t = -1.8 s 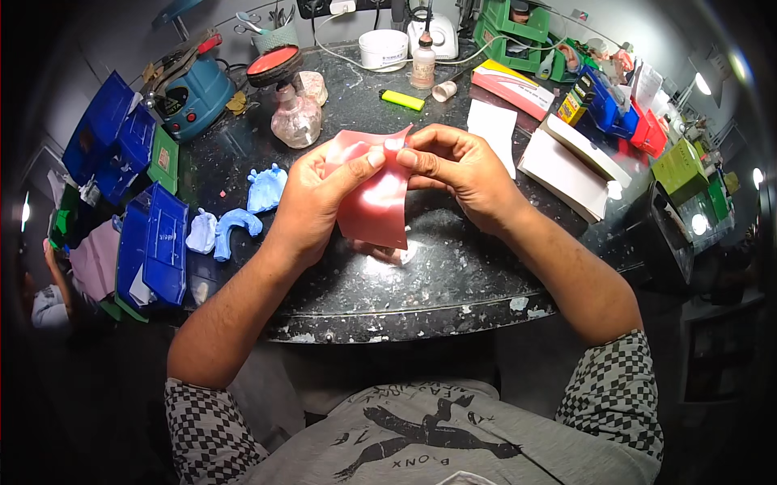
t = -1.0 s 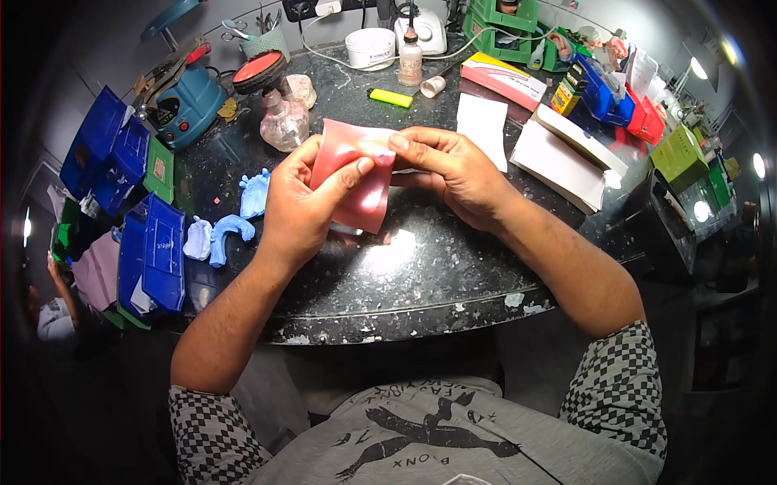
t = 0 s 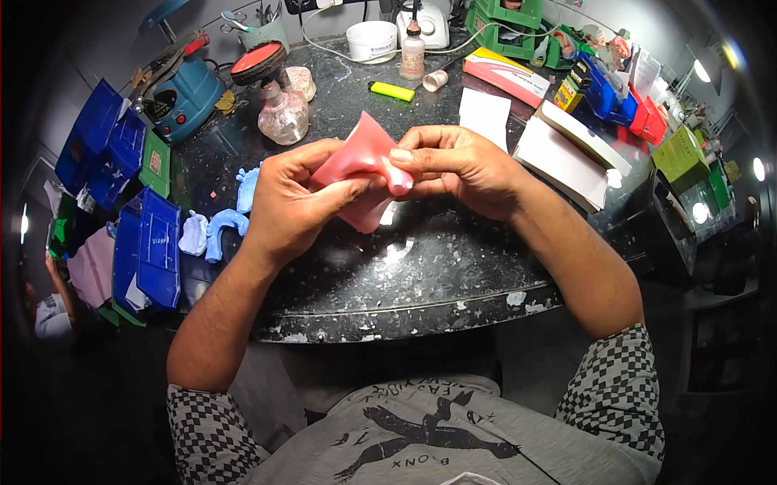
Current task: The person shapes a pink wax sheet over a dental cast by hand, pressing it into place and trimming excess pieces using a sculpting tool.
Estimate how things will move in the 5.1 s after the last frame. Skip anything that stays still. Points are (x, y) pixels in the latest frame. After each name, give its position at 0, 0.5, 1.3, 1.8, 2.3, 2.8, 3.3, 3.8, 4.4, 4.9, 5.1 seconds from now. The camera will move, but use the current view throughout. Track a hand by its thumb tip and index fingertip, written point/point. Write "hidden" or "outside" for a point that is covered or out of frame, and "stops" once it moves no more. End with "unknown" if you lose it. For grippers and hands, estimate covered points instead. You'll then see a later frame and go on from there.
pink wax sheet on dental cast: (364, 170) (368, 183) (363, 185) (375, 169) (370, 157) (357, 164) (386, 109) (370, 119) (363, 137) (364, 150) (364, 149)
left hand: (368, 187)/(370, 161) (373, 191)/(364, 164) (373, 180)/(361, 164) (373, 181)/(368, 164) (361, 164)/(360, 148) (347, 177)/(350, 155) (367, 154)/(376, 152) (373, 157)/(389, 150) (363, 142)/(372, 139) (376, 158)/(384, 156) (382, 164)/(388, 160)
right hand: (401, 151)/(396, 164) (390, 153)/(386, 172) (385, 172)/(375, 159) (405, 149)/(407, 133) (394, 150)/(394, 140) (384, 167)/(384, 153) (417, 124)/(416, 111) (395, 144)/(410, 115) (379, 169)/(402, 119) (391, 149)/(394, 119) (395, 144)/(393, 140)

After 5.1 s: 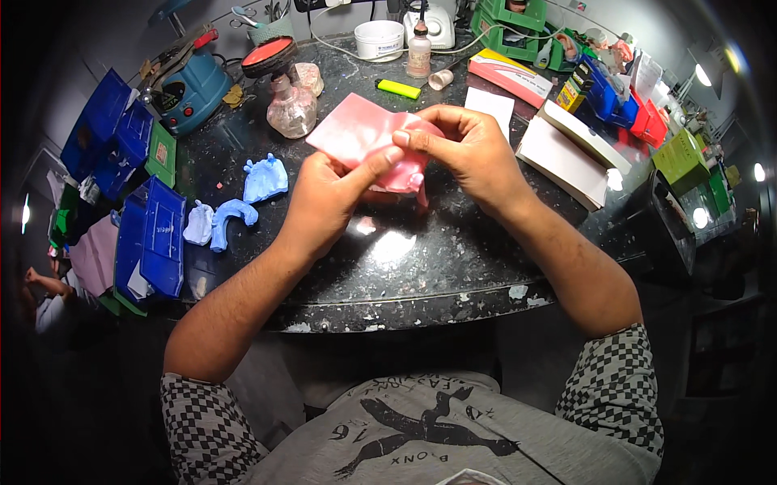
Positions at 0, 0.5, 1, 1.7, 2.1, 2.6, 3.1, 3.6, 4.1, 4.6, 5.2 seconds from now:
pink wax sheet on dental cast: (374, 142) (367, 130) (374, 140) (370, 135) (365, 125) (364, 125) (370, 127) (372, 138) (379, 142) (364, 147) (354, 176)
narrow pink wax strip: hidden hidden hidden hidden hidden hidden hidden hidden hidden (407, 225) (391, 239)
left hand: (392, 157)/(397, 154) (384, 148)/(393, 151) (372, 142)/(385, 142) (360, 137)/(383, 128) (358, 129)/(376, 121) (353, 132)/(372, 122) (344, 141)/(365, 124) (359, 152)/(389, 135) (375, 164)/(405, 157) (360, 166)/(382, 155) (343, 185)/(364, 186)
right hand: (405, 138)/(402, 135) (420, 125)/(408, 125) (414, 130)/(404, 119) (398, 151)/(393, 127) (392, 156)/(391, 132) (394, 153)/(388, 150) (385, 175)/(377, 161) (396, 160)/(388, 158) (398, 172)/(402, 154) (405, 165)/(395, 166) (388, 186)/(385, 184)

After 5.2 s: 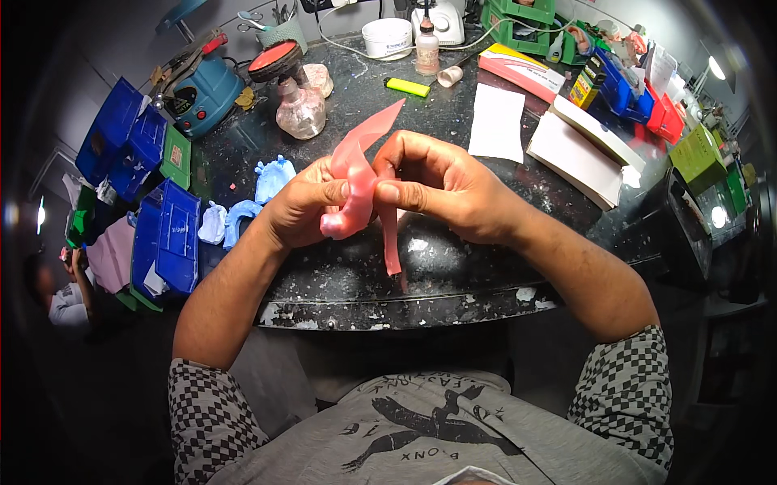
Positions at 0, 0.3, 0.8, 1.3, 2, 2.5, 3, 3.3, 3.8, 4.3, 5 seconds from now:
pink wax sheet on dental cast: (356, 176) (372, 168) (376, 149) (378, 147) (366, 153) (375, 158) (379, 144) (377, 139) (376, 131) (366, 128) (376, 147)
narrow pink wax strip: (390, 238) (423, 186) stops
left hand: (346, 184)/(368, 185) (368, 198)/(384, 200) (377, 167)/(398, 159) (384, 178)/(395, 168) (384, 188)/(387, 151) (399, 185)/(403, 159) (385, 161)/(388, 145) (382, 151)/(387, 136) (378, 145)/(385, 140) (372, 137)/(382, 125) (367, 138)/(379, 133)
right hand: (386, 185)/(386, 183) (422, 150)/(411, 132) (419, 147)/(410, 142) (418, 157)/(403, 151) (406, 148)/(392, 161) (411, 141)/(394, 148) (400, 153)/(403, 152) (398, 156)/(399, 148) (393, 157)/(397, 156) (390, 158)/(391, 152) (400, 167)/(392, 161)

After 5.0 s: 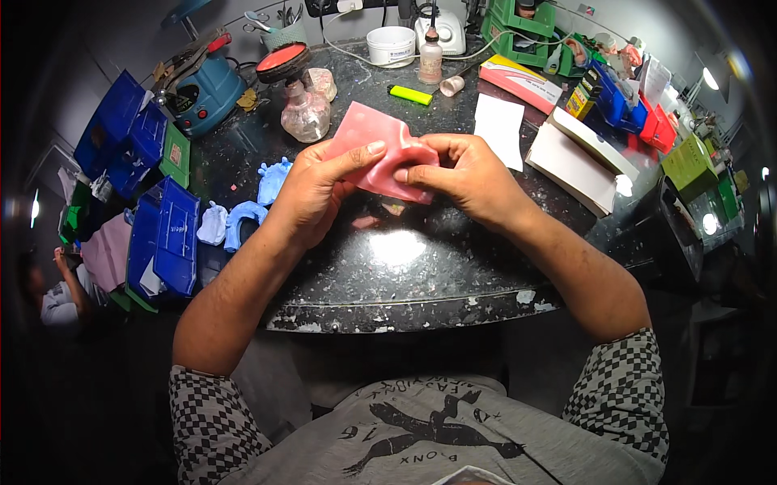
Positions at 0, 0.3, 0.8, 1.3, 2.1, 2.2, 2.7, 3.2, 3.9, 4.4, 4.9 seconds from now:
pink wax sheet on dental cast: (382, 153) (378, 179) (384, 184) (382, 205) (380, 204) (380, 202) (387, 175) (394, 137) (388, 132) (396, 155) (405, 152)
left hand: (375, 144)/(385, 139) (372, 157)/(389, 155) (385, 160)/(397, 160) (390, 178)/(392, 181) (385, 155)/(385, 174) (384, 150)/(386, 170) (360, 126)/(411, 143) (391, 154)/(398, 144) (362, 138)/(383, 147) (327, 136)/(309, 100) (410, 165)/(414, 187)
right hand: (405, 174)/(397, 167) (402, 191)/(393, 182) (406, 195)/(396, 186) (413, 210)/(401, 198) (407, 192)/(399, 168) (409, 186)/(400, 156) (427, 161)/(417, 123) (422, 140)/(423, 130) (412, 151)/(412, 142) (411, 163)/(402, 150) (414, 150)/(408, 141)

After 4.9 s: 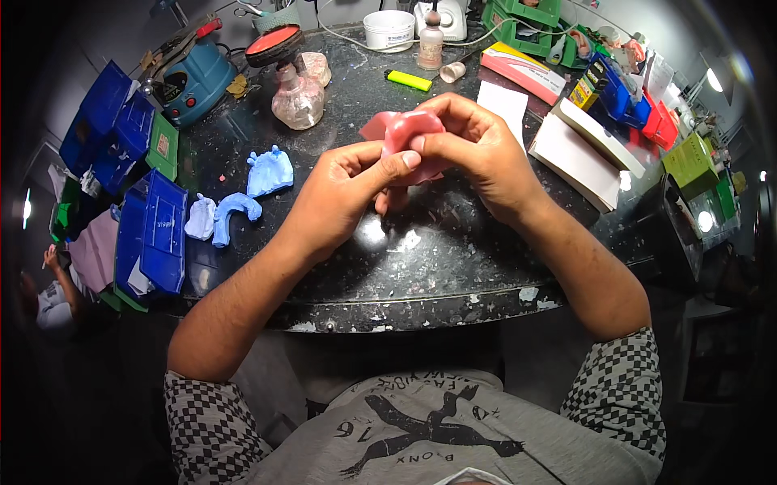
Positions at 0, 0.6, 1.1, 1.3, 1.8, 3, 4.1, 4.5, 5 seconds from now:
pink wax sheet on dental cast: (407, 141) (384, 121) (383, 125) (392, 129) (387, 128) (374, 131) (366, 127) (371, 130) (373, 133)
left hand: (412, 154)/(415, 178) (379, 126)/(396, 155) (381, 133)/(390, 156) (384, 143)/(390, 174) (381, 135)/(374, 172) (390, 142)/(395, 167) (374, 142)/(377, 178) (382, 148)/(381, 176) (388, 137)/(388, 174)
right hand: (417, 138)/(409, 128) (406, 146)/(408, 157) (405, 150)/(412, 160) (390, 161)/(394, 171) (401, 155)/(403, 163) (410, 138)/(407, 154) (412, 140)/(411, 140) (413, 147)/(412, 143) (416, 151)/(417, 144)

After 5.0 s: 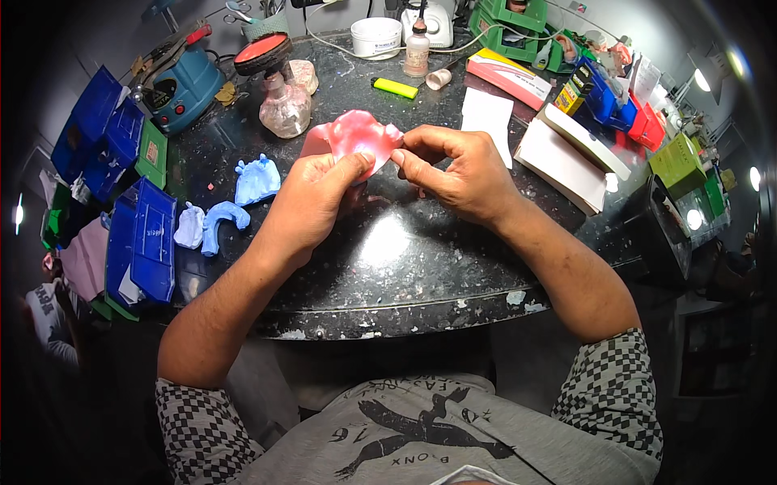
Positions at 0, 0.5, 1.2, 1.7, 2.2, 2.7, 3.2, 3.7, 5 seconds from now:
pink wax sheet on dental cast: (357, 142) (356, 143) (363, 146) (369, 141) (357, 131) (354, 129) (358, 133) (358, 134) (377, 194)
left hand: (372, 146)/(372, 183) (366, 150)/(363, 188) (368, 157)/(363, 196) (376, 149)/(382, 183) (361, 150)/(375, 142) (346, 142)/(359, 130) (354, 148)/(368, 134) (341, 137)/(353, 123) (356, 175)/(403, 177)
right hand: (399, 159)/(401, 152) (402, 161)/(406, 161) (405, 152)/(406, 162) (416, 136)/(408, 139) (403, 134)/(390, 137) (404, 135)/(383, 136) (398, 142)/(391, 149) (400, 146)/(385, 136) (384, 201)/(390, 183)

